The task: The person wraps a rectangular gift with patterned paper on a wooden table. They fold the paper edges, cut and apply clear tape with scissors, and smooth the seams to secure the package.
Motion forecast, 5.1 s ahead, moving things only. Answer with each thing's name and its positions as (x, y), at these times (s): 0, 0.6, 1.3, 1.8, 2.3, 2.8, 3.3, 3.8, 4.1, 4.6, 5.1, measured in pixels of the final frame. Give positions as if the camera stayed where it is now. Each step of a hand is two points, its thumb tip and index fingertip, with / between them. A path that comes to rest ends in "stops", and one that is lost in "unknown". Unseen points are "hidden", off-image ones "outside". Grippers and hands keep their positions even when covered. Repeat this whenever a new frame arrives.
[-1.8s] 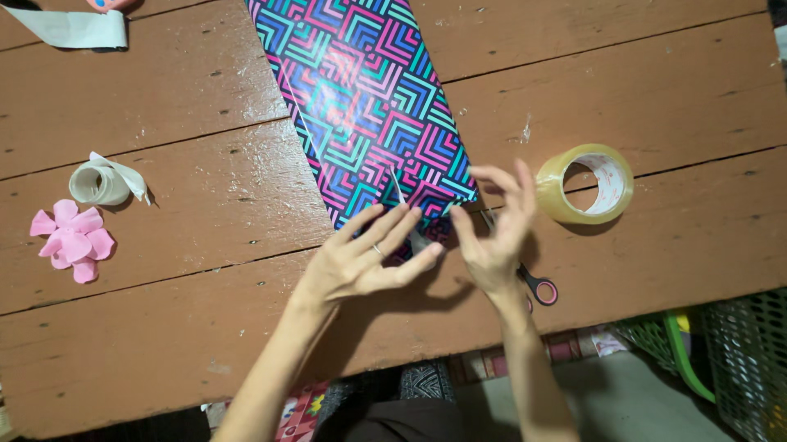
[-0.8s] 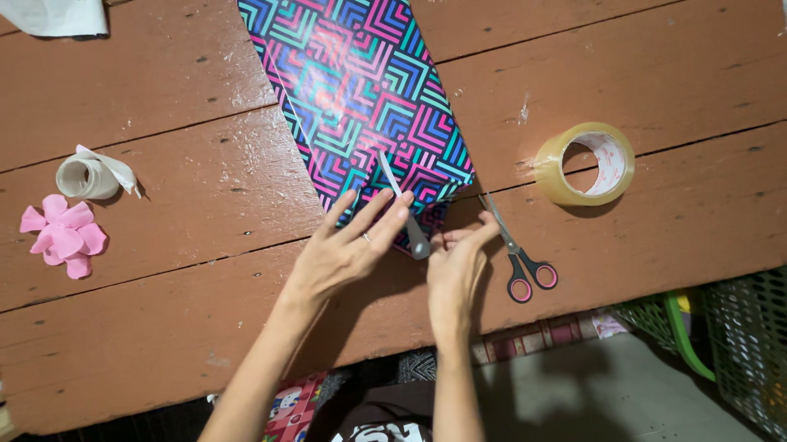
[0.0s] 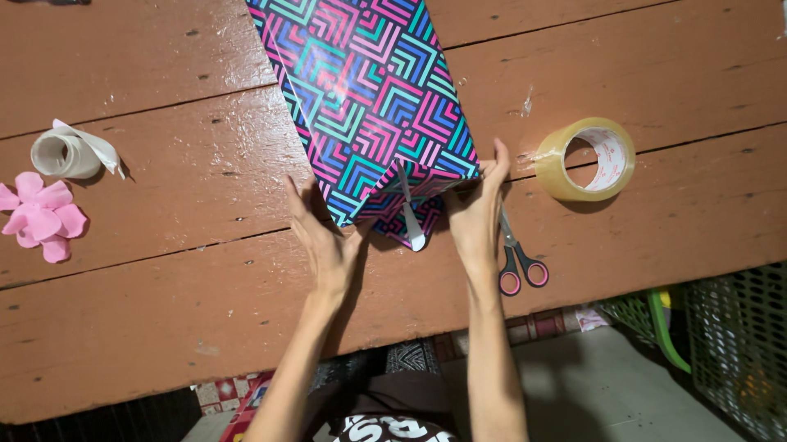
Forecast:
gift box in colorful patterned paper: (359, 86) (362, 89) (368, 92) (361, 91) (373, 91) (365, 93) (358, 89) (358, 83) (356, 82) (350, 63) (355, 53)
left hand: (380, 220)/(284, 181) (370, 214)/(284, 174) (398, 260)/(373, 238) (389, 270)/(401, 238) (397, 258)/(415, 231) (396, 249)/(397, 238) (380, 238)/(384, 229) (367, 240)/(372, 251) (374, 247)/(378, 248) (461, 225)/(441, 155) (438, 196)/(421, 124)
right hand: (441, 181)/(501, 138) (416, 197)/(482, 143) (445, 234)/(482, 200) (439, 242)/(450, 216) (440, 259)/(429, 239) (437, 231)/(447, 221) (435, 222)/(491, 206) (445, 204)/(530, 172) (449, 203)/(533, 175) (421, 226)/(493, 197) (434, 204)/(495, 185)

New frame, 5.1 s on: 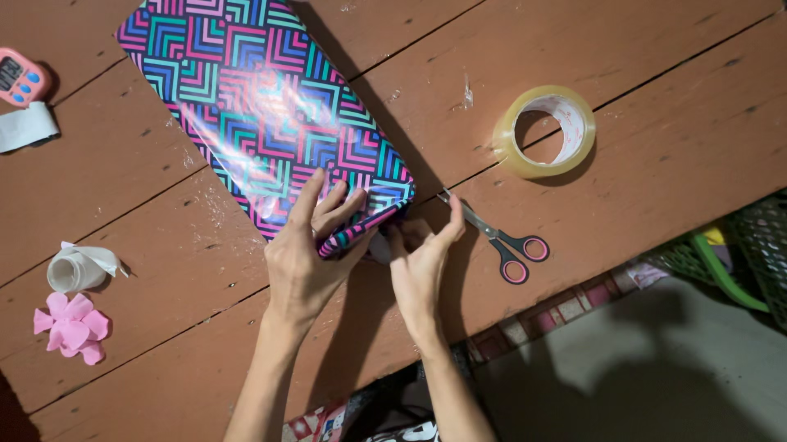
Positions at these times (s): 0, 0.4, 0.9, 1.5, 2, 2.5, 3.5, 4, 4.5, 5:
left hand: (373, 227)/(316, 174) (378, 237)/(322, 173) (351, 254)/(285, 240) (361, 236)/(299, 262) (353, 233)/(281, 255) stops
right hand: (392, 228)/(450, 194) (388, 231)/(443, 197) (395, 234)/(447, 199) (395, 237)/(443, 199) (421, 216)/(425, 208) (405, 211)/(409, 204) (411, 213)/(415, 204) (412, 210)/(415, 199) (420, 202)/(431, 182) (441, 196)/(427, 177)

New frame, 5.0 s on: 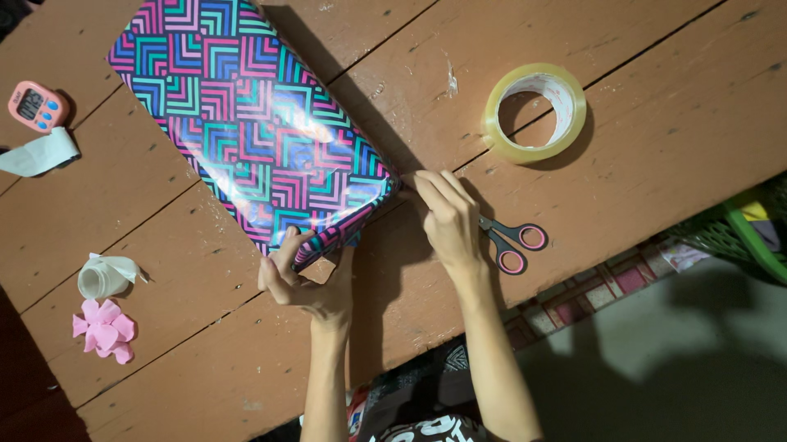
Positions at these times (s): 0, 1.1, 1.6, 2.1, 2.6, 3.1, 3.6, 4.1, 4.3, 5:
gift box in colorful patterned paper: (253, 129) (189, 133) (185, 139) (226, 139) (240, 133) (256, 136) stops
left hand: (340, 233)/(267, 259) (326, 245)/(276, 266) (324, 245)/(260, 281) (341, 241)/(253, 271) (344, 237)/(265, 257) (343, 241)/(272, 259) stops
right hand: (434, 191)/(418, 173) (283, 275)/(244, 246) (277, 281)/(270, 264) (382, 246)/(382, 241) (403, 228)/(405, 220) (395, 223)/(395, 215) (398, 225)/(398, 218) (393, 224)/(393, 216) stops

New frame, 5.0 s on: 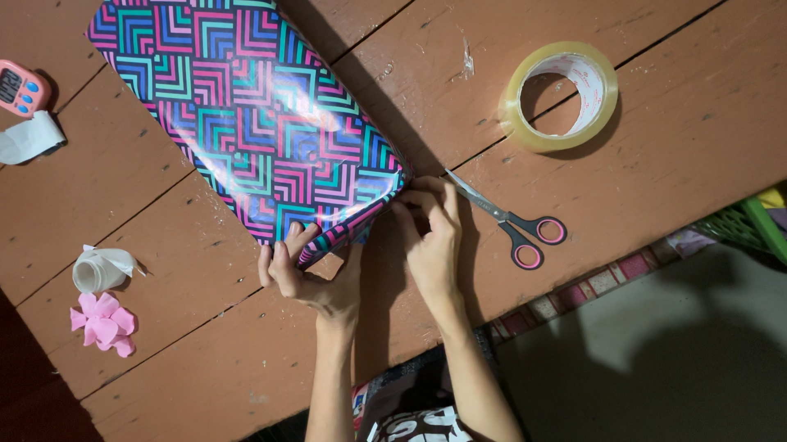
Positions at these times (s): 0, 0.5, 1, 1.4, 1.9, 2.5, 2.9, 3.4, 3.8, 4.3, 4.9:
gift box in colorful patterned paper: (247, 117) (251, 119) (251, 114) (249, 113) (255, 136) (250, 121) stops
black and pink scissors: (504, 217) (504, 217) (504, 217) (504, 217) (504, 217) (492, 216) (566, 121) (587, 94) (585, 88) (600, 109) (576, 84)
roll of clear yellowish tape: (559, 97) (559, 97) (559, 97) (559, 97) (559, 97) (559, 97) (559, 97) (531, 128) (536, 155) (529, 164) (529, 171)
left hand: (347, 228)/(281, 247) (352, 228)/(286, 247) (353, 227)/(286, 246) (355, 229)/(286, 243) (363, 259)/(284, 272) (447, 286)/(437, 274) (470, 205)/(463, 189) (473, 149)/(470, 142) (495, 175)/(482, 173) (493, 186)/(482, 178) (480, 179)/(469, 184)
right hand: (398, 205)/(403, 196) (402, 202)/(414, 186) (403, 193)/(415, 166) (409, 194)/(417, 168) (413, 230)/(426, 216) (521, 242)/(515, 225) (564, 182)/(586, 122) (562, 122)/(579, 103) (562, 128)/(566, 116) (560, 161)/(563, 134) (544, 131)/(560, 110)

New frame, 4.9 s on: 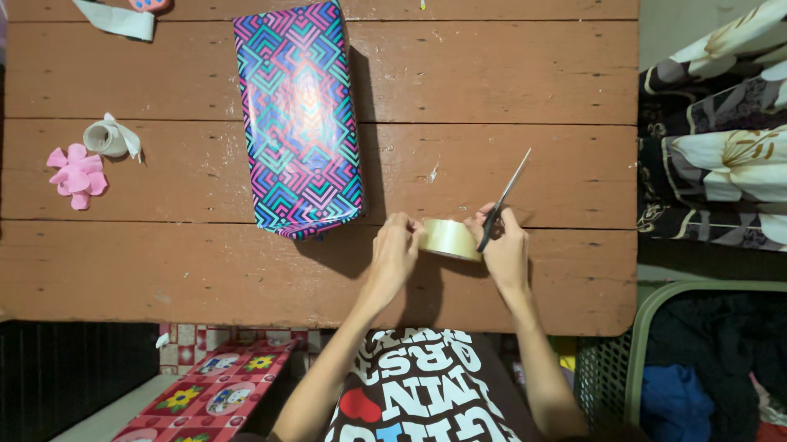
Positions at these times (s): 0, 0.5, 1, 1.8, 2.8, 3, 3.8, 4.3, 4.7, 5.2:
black and pink scissors: (498, 207) (453, 307) (430, 292) (426, 271) (430, 271) (429, 268) (428, 261) (427, 260) (465, 284) (514, 237)
roll of clear yellowish tape: (450, 239) (460, 235) (471, 222) (475, 225) (479, 224) (477, 226) (475, 224) (476, 226) (476, 226) (484, 234)
left hand: (421, 228)/(413, 228) (419, 230)/(419, 227) (426, 229)/(427, 223) (427, 235)/(427, 227) (430, 236)/(430, 231) (428, 238)/(427, 231) (427, 239)/(427, 233) (420, 232)/(423, 236) (421, 236)/(418, 222) (467, 256)/(449, 190)
right hand: (469, 221)/(483, 216) (441, 334)/(442, 319) (428, 310)/(427, 316) (417, 290)/(423, 291) (420, 285)/(426, 288) (420, 285)/(427, 286) (419, 277)/(427, 280) (417, 275)/(424, 278) (453, 282)/(456, 275) (494, 249)/(514, 220)

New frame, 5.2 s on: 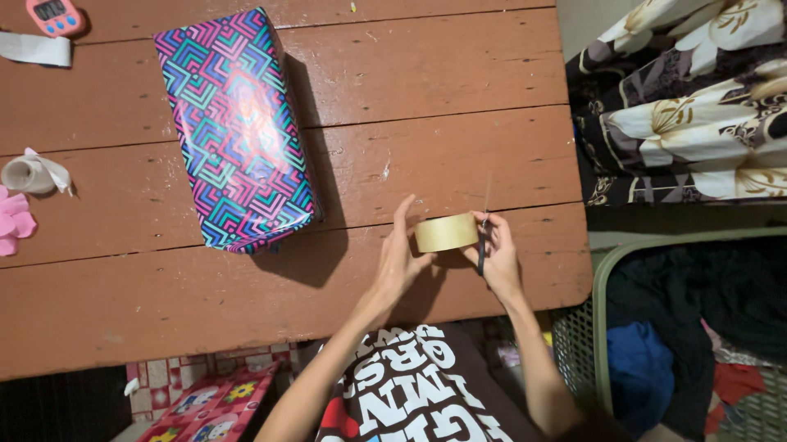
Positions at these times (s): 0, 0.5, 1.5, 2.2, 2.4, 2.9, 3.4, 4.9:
black and pink scissors: (483, 233) (513, 239) (423, 310) (348, 325) (332, 335) (292, 379) (314, 371) (292, 384)
roll of clear yellowish tape: (446, 232) (436, 219) stops
left hand: (437, 257)/(410, 196) (418, 220)/(387, 177) (371, 322)/(371, 311) (293, 351)/(289, 330) (272, 354)/(272, 338) (249, 392)/(255, 358) (263, 432)/(274, 395) (223, 396)/(255, 363)
right hand: (462, 246)/(477, 217) (485, 253)/(500, 236) (379, 321)/(397, 290) (305, 343)/(319, 308) (287, 353)/(302, 317) (257, 374)/(267, 356) (286, 394)/(308, 347) (285, 433)/(300, 397)

